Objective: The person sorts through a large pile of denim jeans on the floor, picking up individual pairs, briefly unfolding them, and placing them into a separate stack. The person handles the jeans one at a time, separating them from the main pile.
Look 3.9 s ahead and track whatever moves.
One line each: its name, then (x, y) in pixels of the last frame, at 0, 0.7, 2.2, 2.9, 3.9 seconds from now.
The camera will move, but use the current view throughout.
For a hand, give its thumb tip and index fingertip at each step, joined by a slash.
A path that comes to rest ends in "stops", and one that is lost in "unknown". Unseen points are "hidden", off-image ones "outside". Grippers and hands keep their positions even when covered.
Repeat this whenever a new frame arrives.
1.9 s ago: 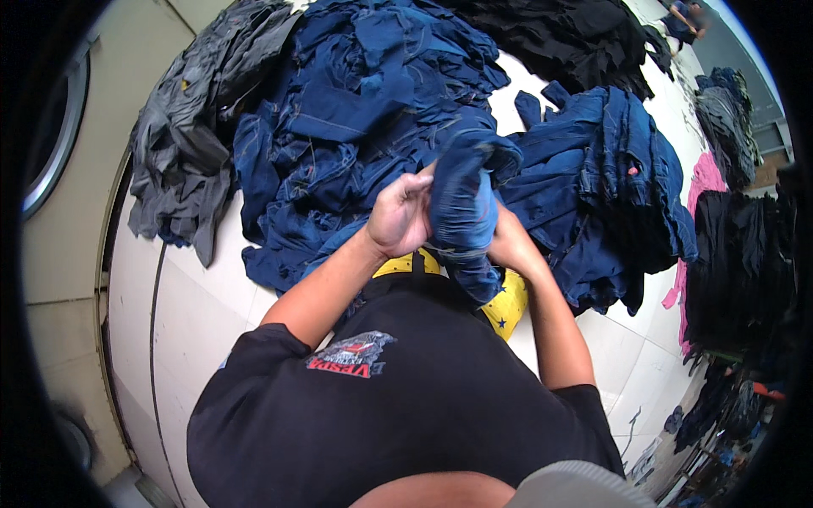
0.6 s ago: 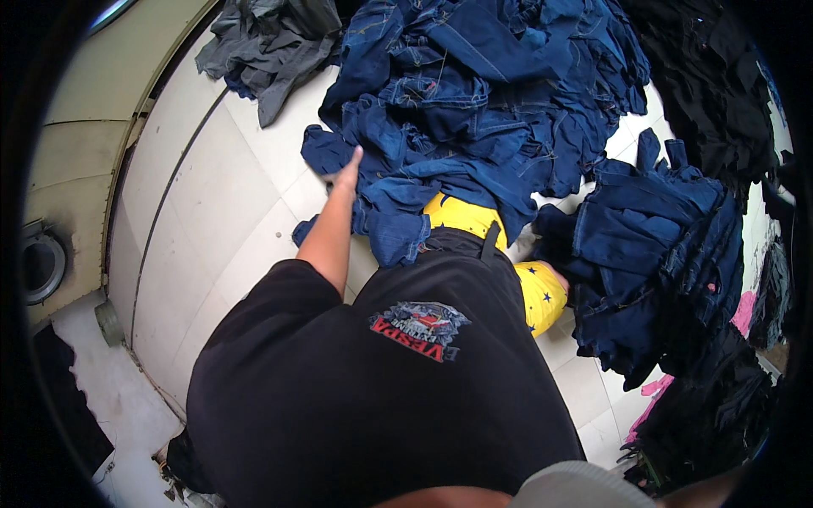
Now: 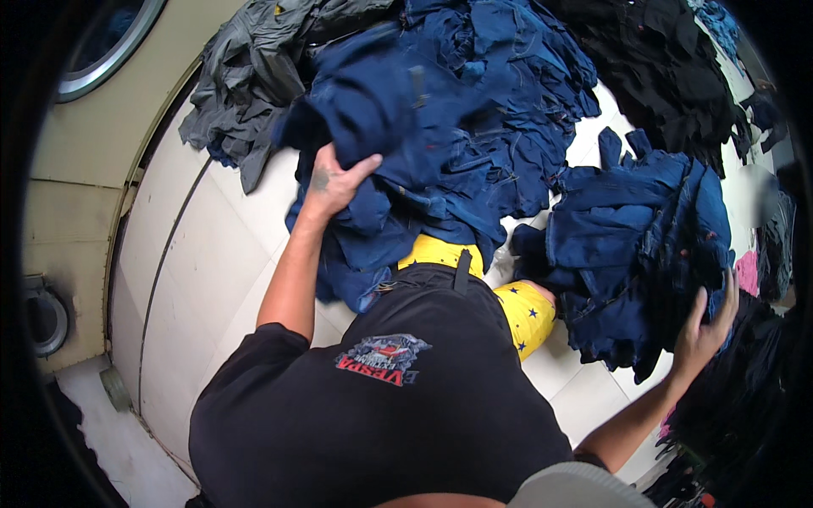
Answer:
blue jeans: (661, 241) (685, 254) stops
blue jeans: (368, 114) (440, 176) (514, 194) (767, 145) hidden
left hand: (376, 160)/(363, 142) (416, 182)/(406, 143) (515, 82)/(546, 69) unknown
right hand: (711, 293)/(732, 270) (525, 306)/(528, 295) (583, 297)/(592, 281) unknown

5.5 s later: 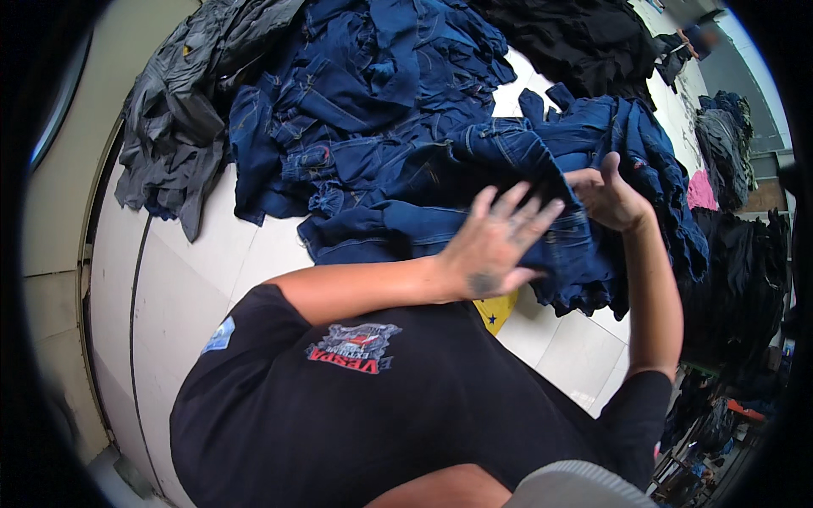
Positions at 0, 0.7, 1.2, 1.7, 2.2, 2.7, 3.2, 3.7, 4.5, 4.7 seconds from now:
blue jeans: (508, 190) (605, 180) (654, 178) (675, 177) (675, 177) (675, 177) hidden hidden hidden hidden
blue jeans: (343, 168) (351, 171) (430, 195) (505, 116) (569, 177) (537, 192) (504, 177) hidden (653, 205) (620, 187)
blue jeans: hidden hidden hidden hidden (348, 162) (348, 162) (348, 162) (348, 162) (390, 173) (382, 174)
left hand: (532, 277)/(554, 203) (332, 172)/(304, 165) (444, 192)/(429, 185) (456, 59)/(493, 71) (541, 182)/(526, 138) (474, 131)/(489, 100) (493, 303)/(517, 291) (324, 189)/(291, 196) (325, 193)/(325, 200) (324, 191)/(325, 191)

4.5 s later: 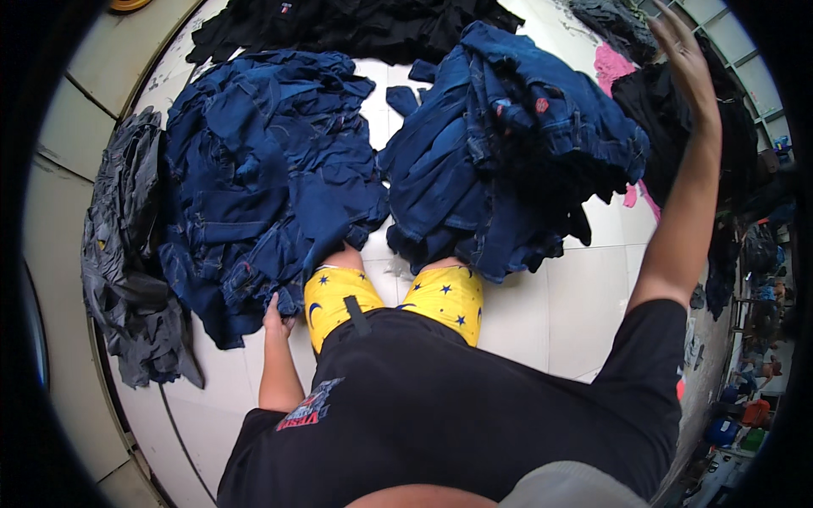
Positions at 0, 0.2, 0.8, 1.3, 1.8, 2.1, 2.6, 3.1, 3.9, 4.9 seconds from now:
blue jeans: (540, 127) (507, 126) (492, 134) (492, 134) hidden hidden hidden hidden hidden hidden
blue jeans: (292, 260) (283, 269) (210, 318) (230, 334) (266, 234) (366, 142) outside (395, 168) (395, 168) hidden
blue jeans: hidden hidden (212, 320) (212, 320) (212, 320) (212, 320) (212, 320) (229, 287) (120, 326) hidden
left hand: (275, 292)/(279, 297) (270, 293)/(273, 291) (319, 249)/(307, 232) (424, 333)/(407, 284) (245, 170)/(229, 120) (224, 74)/(193, 56) (274, 266)/(267, 263) (253, 290)/(242, 311) (307, 242)/(288, 208) (290, 276)/(270, 259)
right hand: (650, 13)/(652, 0) (519, 109)/(535, 93) (446, 119)/(418, 128) (385, 251)/(351, 212) (411, 161)/(380, 133) outside/(402, 9) unknown

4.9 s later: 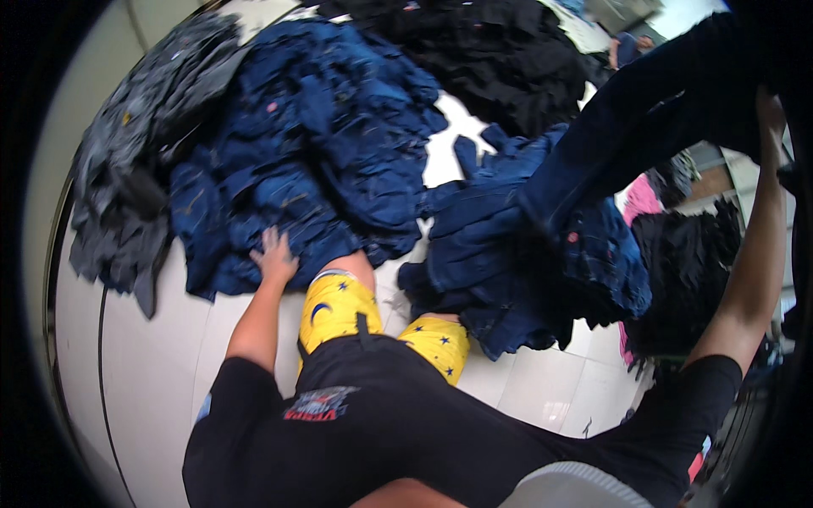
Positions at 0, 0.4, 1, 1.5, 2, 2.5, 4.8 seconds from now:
blue jeans: (292, 210) (292, 210) (284, 228) (286, 228) (473, 252) (547, 334) (543, 234)
left hand: (295, 260)/(283, 234) (292, 269)/(277, 244) (249, 249)/(250, 256) (229, 228)/(245, 210) (389, 280)/(405, 255) (496, 355)/(532, 292) (524, 255)/(557, 232)

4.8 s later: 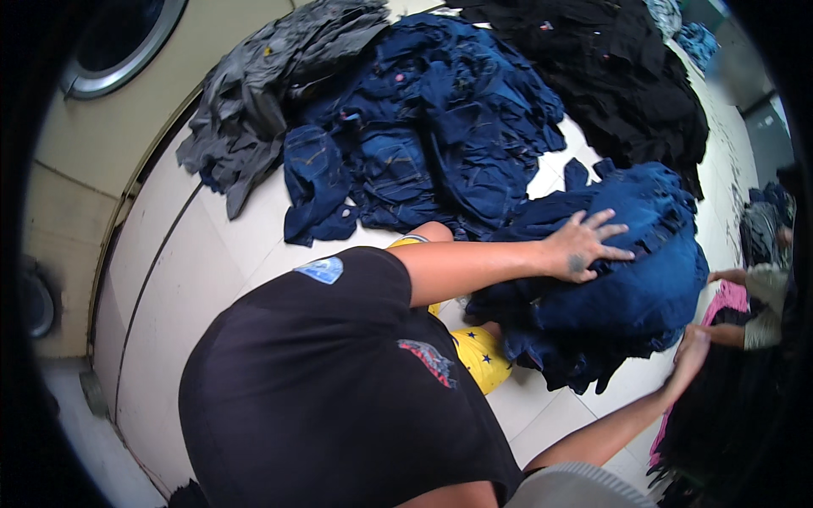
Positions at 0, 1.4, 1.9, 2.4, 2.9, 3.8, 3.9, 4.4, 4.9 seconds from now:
blue jeans: (622, 273) (638, 263) hidden hidden hidden hidden hidden hidden hidden
blue jeans: (394, 171) (502, 194) (714, 369) (614, 274) (619, 224) hidden hidden hidden hidden
blue jeans: hidden hidden hidden (472, 140) (480, 133) (568, 268) (635, 314) (676, 266) (624, 259)
left hand: (593, 276)/(632, 259) (474, 251)/(469, 135) unknown
right hand: (692, 334)/(694, 330) (528, 211)/(579, 175) (671, 337)/(723, 348) (672, 250)/(685, 266) (613, 264)/(620, 258) (612, 303)/(626, 283) (674, 362)/(691, 330) unknown

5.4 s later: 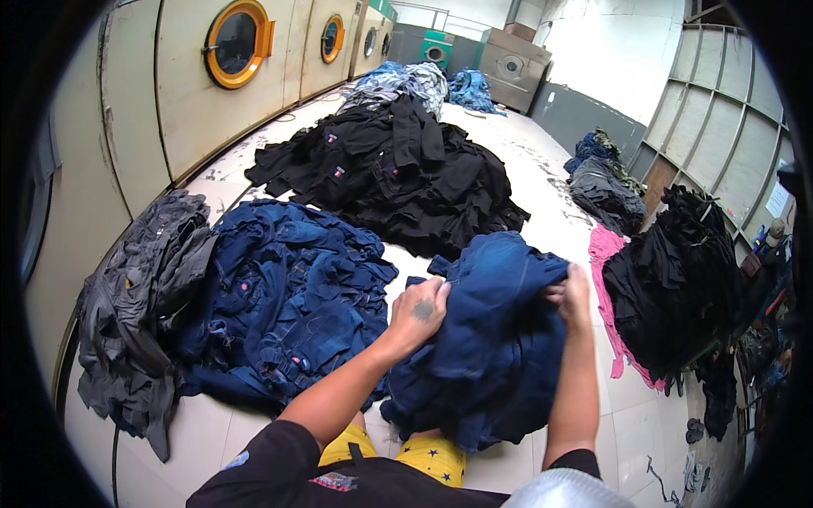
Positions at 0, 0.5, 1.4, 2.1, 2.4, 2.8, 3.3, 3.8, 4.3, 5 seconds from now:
blue jeans: (489, 317) (488, 338) (488, 338) hidden hidden hidden hidden hidden hidden hidden
blue jeans: (311, 345) (306, 358) (388, 350) (542, 240) (534, 295) (490, 328) (498, 329) stops
blue jeans: hidden hidden hidden hidden hidden (342, 265) (345, 278) (364, 341) (355, 384) (394, 389)
left hand: (447, 285)/(439, 296) (327, 377)/(314, 374) (449, 420)/(451, 389) unknown
right hand: (574, 262)/(565, 271) (574, 303)/(560, 303) (451, 360)/(460, 316) (774, 203)/(793, 196) (684, 145)/(715, 138) (546, 284)/(546, 276) (555, 299)/(555, 293) (547, 290)/(546, 283) (410, 401)/(414, 346) (456, 452)/(420, 384)

